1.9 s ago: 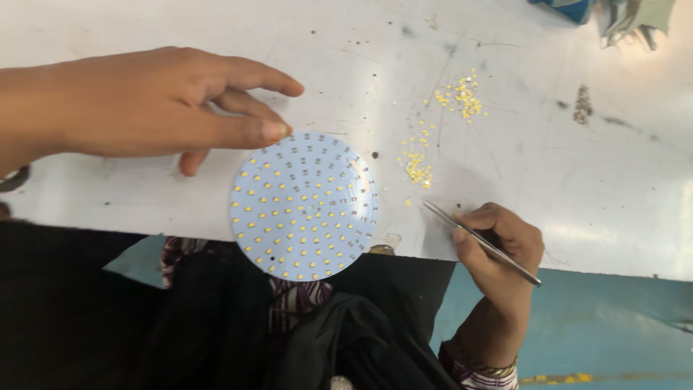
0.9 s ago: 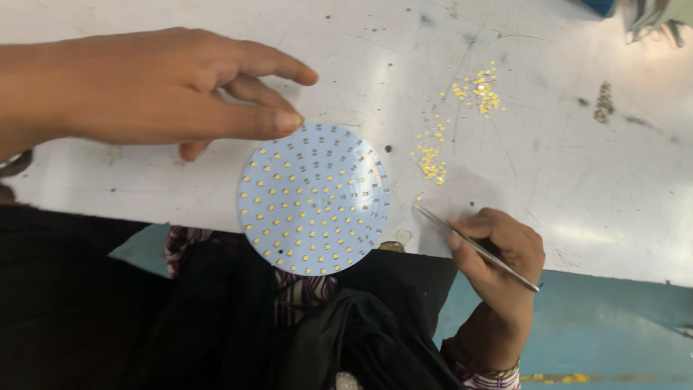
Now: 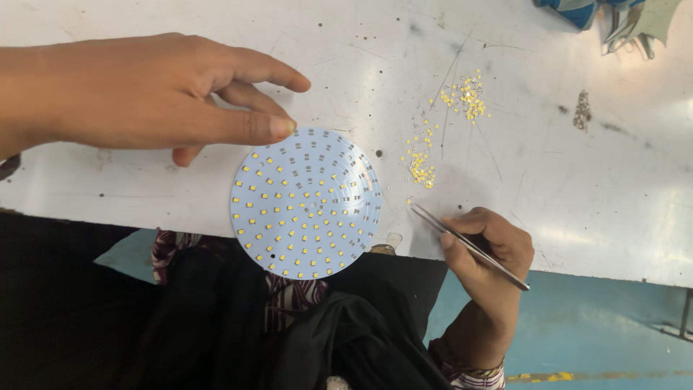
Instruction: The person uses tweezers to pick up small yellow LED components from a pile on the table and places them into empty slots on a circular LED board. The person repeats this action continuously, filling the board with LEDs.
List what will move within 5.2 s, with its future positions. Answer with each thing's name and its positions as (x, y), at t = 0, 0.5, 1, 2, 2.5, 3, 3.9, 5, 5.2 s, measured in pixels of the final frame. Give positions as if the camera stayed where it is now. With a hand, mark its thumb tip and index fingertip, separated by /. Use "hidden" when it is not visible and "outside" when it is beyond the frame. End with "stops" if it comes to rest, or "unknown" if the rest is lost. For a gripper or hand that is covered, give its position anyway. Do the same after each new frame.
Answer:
metal tweezers: (471, 247) (464, 244) (405, 287) (474, 246) (454, 241) (453, 244) (419, 276) (448, 244) (449, 245)
small yellow LED chip: (409, 202) (408, 202) (351, 241) hidden hidden hidden hidden hidden hidden
small yellow LED chip: hidden hidden hidden (406, 193) (406, 195) (402, 200) (359, 235) hidden hidden
left hand: (300, 137)/(291, 84) (302, 137)/(287, 89) (274, 131)/(281, 74) (301, 130)/(290, 86) (299, 134)/(288, 85) (298, 135)/(288, 86) (272, 135)/(269, 67) (292, 132)/(283, 78) (296, 134)/(284, 80)
right hand: (442, 234)/(448, 228) (437, 231)/(446, 223) (380, 267)/(392, 263) (448, 225)/(454, 222) (428, 226)/(440, 216) (426, 230)/(436, 219) (388, 262)/(401, 253) (427, 225)/(435, 220) (425, 226)/(434, 220)

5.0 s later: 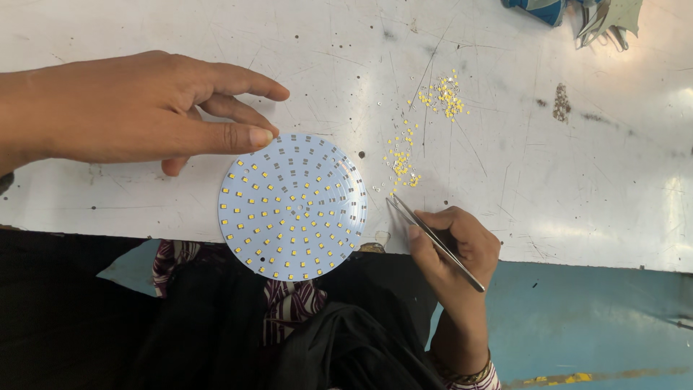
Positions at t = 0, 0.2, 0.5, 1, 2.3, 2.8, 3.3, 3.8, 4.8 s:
metal tweezers: (437, 244) (439, 244) (434, 252) (383, 298) (414, 267) (418, 253) (450, 242) (443, 224) (439, 231)
round LED board: (292, 207) (292, 207) (292, 207) (292, 207) (292, 207) (292, 207) (292, 207) (292, 207) (278, 208)
small yellow LED chip: (391, 195) (391, 195) (385, 203) (333, 251) hidden hidden hidden hidden hidden
left hand: (278, 143)/(270, 95) (282, 145)/(271, 96) (273, 147)/(271, 93) (255, 142)/(252, 82) (262, 144)/(260, 88) (261, 143)/(259, 84) (275, 140)/(267, 93) (274, 143)/(272, 88) (271, 160)/(278, 93)
right hand: (417, 226)/(424, 220) (414, 227)/(423, 221) (410, 231)/(420, 231) (355, 277)/(369, 274) (384, 255)/(395, 246) (388, 252)/(394, 236) (414, 229)/(417, 222) (419, 210)/(425, 203) (406, 214)/(408, 209)

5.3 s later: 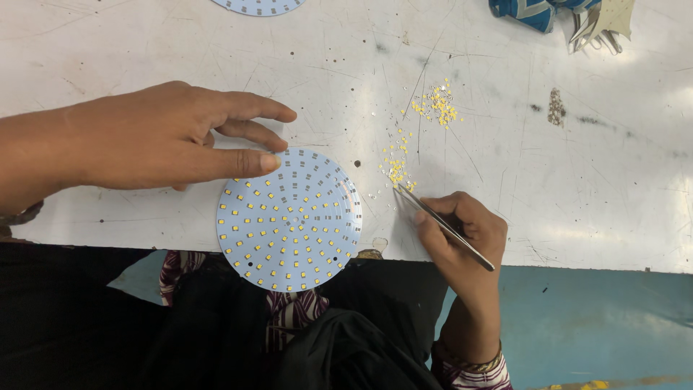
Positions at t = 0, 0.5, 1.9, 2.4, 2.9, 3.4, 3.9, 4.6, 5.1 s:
metal tweezers: (445, 227) (444, 228) (369, 280) (457, 225) (444, 247) (428, 237) (426, 237) (394, 272) (439, 238)
left hand: (279, 174)/(282, 115) (278, 174)/(281, 115) (255, 178)/(263, 110) (280, 182)/(293, 122) (283, 186)/(294, 126) (285, 189)/(291, 129) (287, 189)/(293, 130) (277, 176)/(291, 117) (288, 180)/(301, 123)
right hand: (423, 210)/(427, 208) (421, 213)/(427, 209) (339, 269)/(355, 262) (440, 206)/(444, 204) (420, 228)/(428, 223) (409, 219)/(417, 213) (406, 221)/(415, 212) (364, 269)/(376, 258) (417, 224)/(422, 218)

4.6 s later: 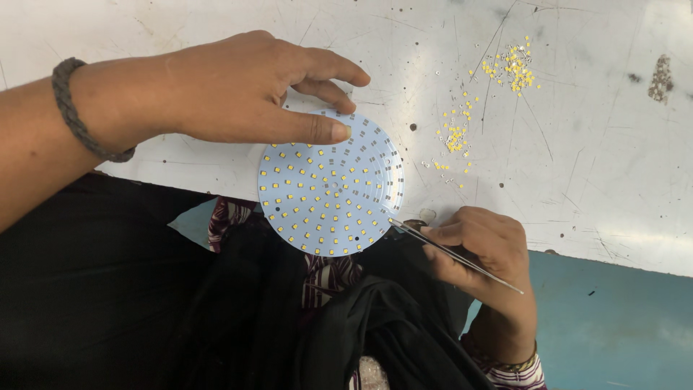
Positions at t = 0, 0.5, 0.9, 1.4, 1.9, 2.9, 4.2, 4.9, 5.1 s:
metal tweezers: (456, 256) (511, 224) (501, 220) (498, 231) (441, 276) (521, 251) (479, 256) (475, 246) (522, 220)
small yellow LED chip: hidden hidden (450, 173) (442, 180) (384, 231) hidden hidden hidden hidden
left hand: (342, 140)/(359, 75) (353, 144)/(369, 83) (357, 149)/(361, 90) (347, 142)/(363, 82) (342, 143)/(357, 77) (354, 151)/(364, 91) (356, 139)/(373, 74) (348, 144)/(359, 81) (349, 146)/(363, 86)
right hand: (422, 248)/(436, 237) (486, 206)/(492, 199) (479, 204)/(487, 194) (469, 210)/(477, 206) (410, 255)/(428, 256) (493, 228)/(506, 228) (446, 246)/(458, 235) (444, 230)/(454, 222) (490, 202)/(494, 198)

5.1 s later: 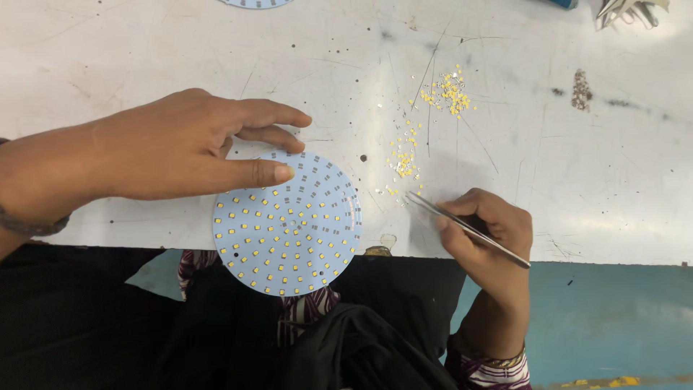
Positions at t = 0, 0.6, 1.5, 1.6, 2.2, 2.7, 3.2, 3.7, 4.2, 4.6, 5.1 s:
metal tweezers: (468, 230) (452, 228) (423, 244) (421, 246) (453, 229) (451, 230) (454, 240) (509, 194) (408, 242) (375, 236) (372, 236)
left hand: (290, 182)/(302, 120) (287, 180)/(298, 122) (280, 175)/(295, 115) (282, 174)/(297, 114) (307, 192)/(324, 119) (299, 191)/(315, 121) (291, 191)/(314, 124) (295, 191)/(314, 121) (274, 141)/(291, 131) stops
right hand: (437, 216)/(441, 211) (426, 219)/(432, 209) (391, 251)/(396, 239) (390, 251)/(395, 239) (426, 220)/(434, 208) (423, 223)/(431, 211) (421, 235)/(428, 225) (526, 197)/(511, 209) (381, 242)/(384, 231) (348, 234)/(352, 223) (346, 235)/(352, 222)

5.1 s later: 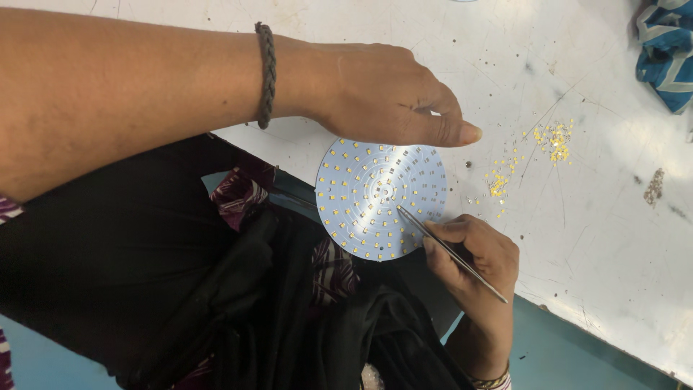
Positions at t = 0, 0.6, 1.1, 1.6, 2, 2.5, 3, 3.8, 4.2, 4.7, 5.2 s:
metal tweezers: (453, 255) (557, 322) (539, 317) (520, 303) (514, 300) (421, 284) (390, 287) (524, 318) (511, 308) (396, 297) (491, 312)
round LED board: (381, 194) (381, 194) (382, 192) (368, 199) (366, 199) (365, 183) (360, 186) (362, 197) (363, 196) (360, 184) (360, 190)
small yellow LED chip: hidden hidden hidden hidden hidden hidden hidden (506, 251) (495, 245) (370, 230) hidden
left hand: (469, 141)/(441, 129) (426, 61)/(375, 53) (438, 67)/(404, 59) (440, 93)/(410, 80) (432, 106)/(412, 83) (443, 98)/(418, 72) (429, 101)/(409, 72) (432, 117)/(415, 87) (445, 121)/(427, 86) (429, 102)/(412, 67) (433, 118)/(416, 83)
right hand: (428, 242)/(438, 234) (562, 327)/(545, 311) (522, 289)/(518, 282) (504, 274)/(509, 273) (499, 273)/(503, 271) (400, 262)/(414, 260) (376, 257)/(390, 260) (515, 289)/(522, 291) (504, 278)/(508, 286) (381, 267)/(395, 272) (479, 280)/(488, 285)

